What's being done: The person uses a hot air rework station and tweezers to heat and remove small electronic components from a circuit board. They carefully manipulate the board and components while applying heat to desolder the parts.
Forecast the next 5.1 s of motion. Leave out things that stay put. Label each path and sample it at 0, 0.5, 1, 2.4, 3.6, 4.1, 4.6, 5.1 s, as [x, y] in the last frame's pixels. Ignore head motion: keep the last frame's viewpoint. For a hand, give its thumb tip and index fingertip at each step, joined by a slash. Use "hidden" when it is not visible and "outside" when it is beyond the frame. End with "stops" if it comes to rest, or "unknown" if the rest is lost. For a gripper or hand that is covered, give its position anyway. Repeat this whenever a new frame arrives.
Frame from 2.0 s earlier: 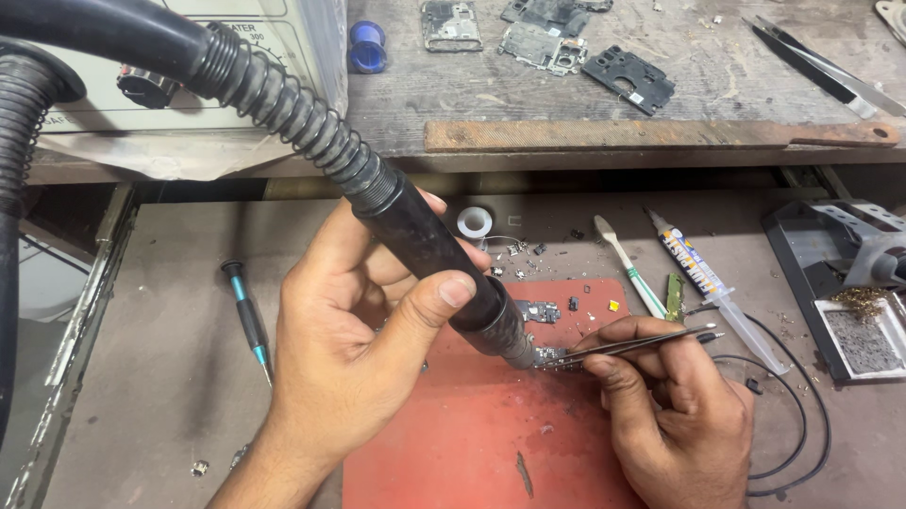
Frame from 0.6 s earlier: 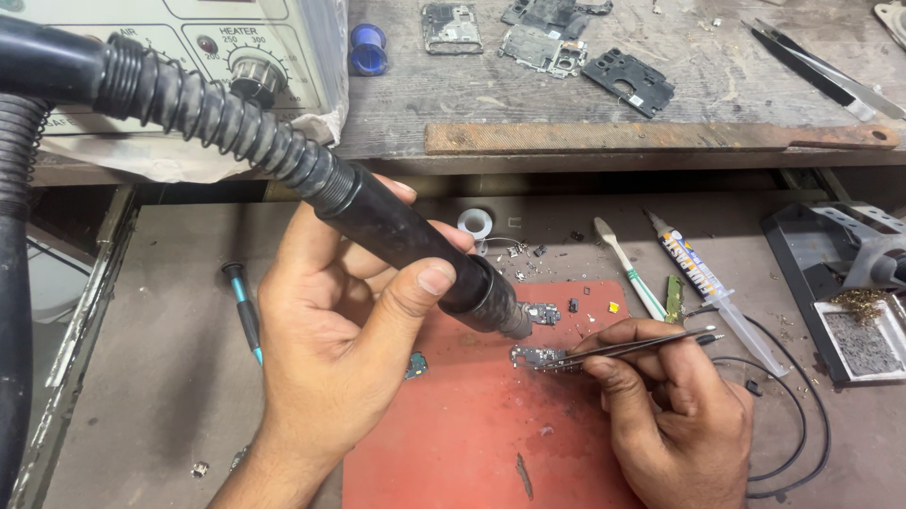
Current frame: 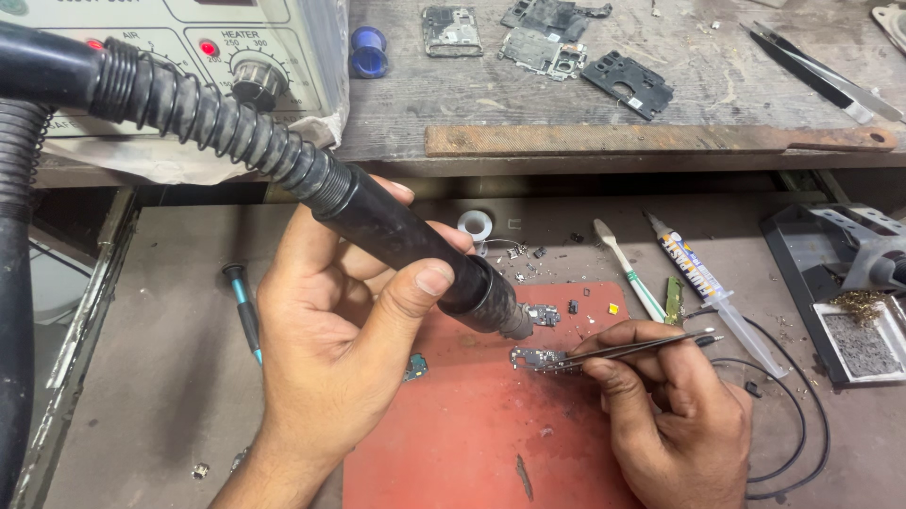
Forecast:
fine-tipped metal tweezers: [631, 349] [629, 349] [629, 350] [631, 349] [631, 349] [632, 349] [731, 336] [736, 327]
right hand: [601, 356]/[610, 336] [600, 357]/[609, 335] [602, 358]/[610, 335] [600, 359]/[611, 333] [604, 361]/[613, 334] [605, 362]/[616, 329] [690, 341]/[717, 316] [699, 333]/[721, 312]

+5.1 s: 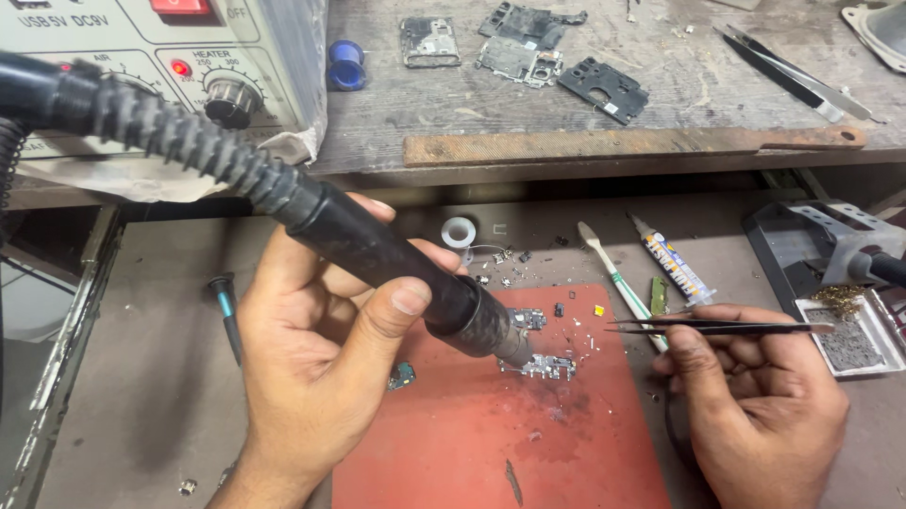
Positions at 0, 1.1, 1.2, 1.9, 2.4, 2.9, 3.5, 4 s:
fine-tipped metal tweezers: [719, 327] [683, 316] [684, 315] [682, 312] [677, 311] stops
right hand: [683, 334]/[704, 312] [656, 325]/[669, 305] [658, 324]/[668, 305] [660, 323]/[662, 307] stops

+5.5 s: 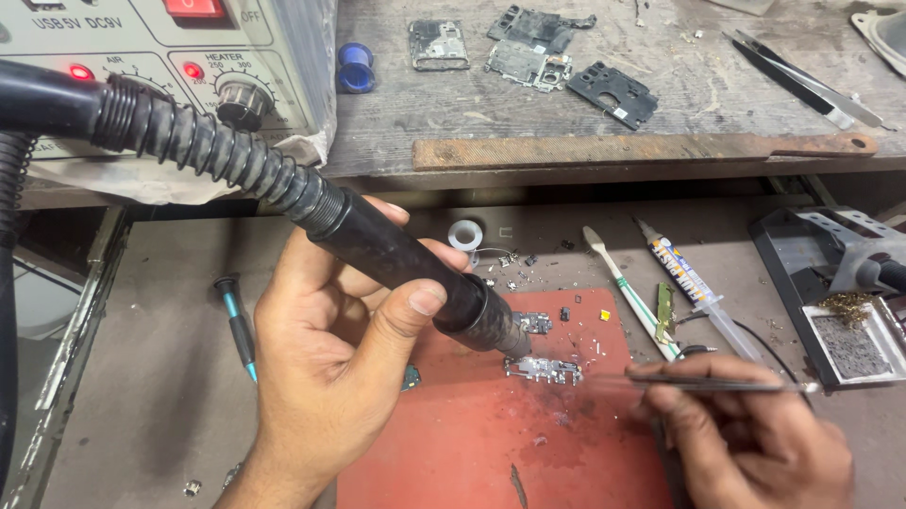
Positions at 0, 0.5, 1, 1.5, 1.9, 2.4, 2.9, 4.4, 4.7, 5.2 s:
black hot air gun handpiece: [388, 254] [390, 255] [392, 256] [392, 257] [390, 256] [390, 256] [392, 256] [406, 263] stops
fine-tipped metal tweezers: [704, 383] [682, 428] [663, 366] [659, 366] [656, 365] [658, 366] [680, 381] [672, 373] [667, 376] [675, 375]
left hand: [429, 290]/[392, 224] [431, 292]/[394, 227] [431, 293]/[395, 228] [432, 292]/[395, 227] [430, 293]/[393, 227] [430, 292]/[393, 226] [429, 290]/[393, 226] [444, 298]/[411, 232] stops
right hand: [669, 383]/[674, 365] [654, 421]/[662, 401] [650, 376]/[650, 370] [644, 374]/[644, 369] [641, 372]/[646, 364] [643, 375]/[645, 362] [661, 390]/[667, 369] [658, 386]/[661, 365] [652, 389]/[656, 368] [656, 380]/[662, 358]

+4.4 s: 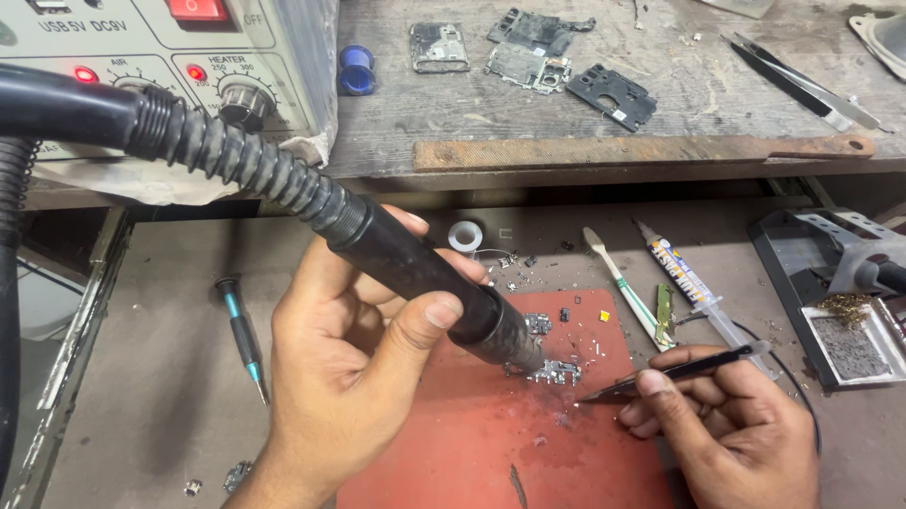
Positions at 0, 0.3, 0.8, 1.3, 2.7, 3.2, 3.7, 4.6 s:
fine-tipped metal tweezers: [672, 373] [667, 377] [676, 375] [670, 373] [673, 375] [658, 358] [655, 357] [664, 361]
right hand: [658, 386]/[661, 365] [652, 390]/[656, 368] [656, 381]/[662, 358] [651, 382]/[658, 357] [655, 382]/[662, 362] [650, 369]/[650, 361] [643, 365]/[647, 359] [655, 369]/[657, 359]

